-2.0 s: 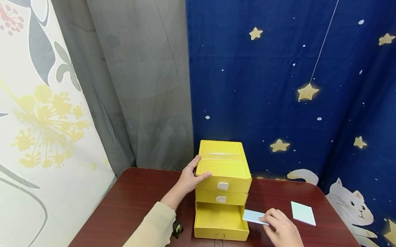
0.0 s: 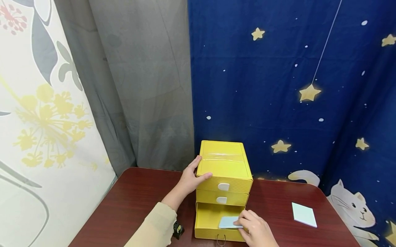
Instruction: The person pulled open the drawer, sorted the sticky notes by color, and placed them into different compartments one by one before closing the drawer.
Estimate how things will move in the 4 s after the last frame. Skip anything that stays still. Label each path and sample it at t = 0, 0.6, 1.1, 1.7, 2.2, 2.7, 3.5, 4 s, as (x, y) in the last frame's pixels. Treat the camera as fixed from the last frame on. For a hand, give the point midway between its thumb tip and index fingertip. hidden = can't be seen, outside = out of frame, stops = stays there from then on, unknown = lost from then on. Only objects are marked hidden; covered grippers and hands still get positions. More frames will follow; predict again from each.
right hand: (232, 229) (230, 226) (229, 224) (227, 224) (229, 224) (232, 221) (252, 211) (269, 206)

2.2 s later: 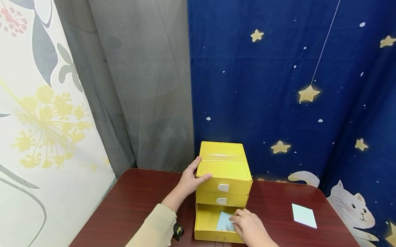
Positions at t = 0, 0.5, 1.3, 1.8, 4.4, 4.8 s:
right hand: (228, 224) (232, 222) (252, 212) (268, 207) (302, 224) unknown

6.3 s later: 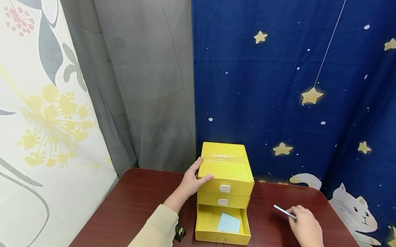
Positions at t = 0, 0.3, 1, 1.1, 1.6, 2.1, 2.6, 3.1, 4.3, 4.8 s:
pale mint sticky note pad with white backing: (286, 212) (281, 212) (266, 214) (264, 214) (254, 218) (247, 221) (239, 222) (233, 220) (226, 220) (224, 222)
right hand: (286, 218) (282, 218) (269, 221) (267, 222) (257, 225) (249, 228) (241, 229) (235, 227) (226, 224) (224, 226)

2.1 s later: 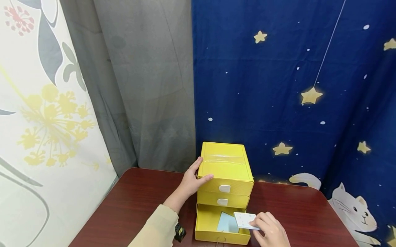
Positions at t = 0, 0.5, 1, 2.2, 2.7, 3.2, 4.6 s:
pale mint sticky note pad with white backing: (246, 221) (238, 221) (233, 220) (225, 219) (223, 222) (225, 222) (226, 212)
right hand: (249, 228) (241, 228) (235, 226) (226, 223) (223, 225) (223, 222) (210, 239)

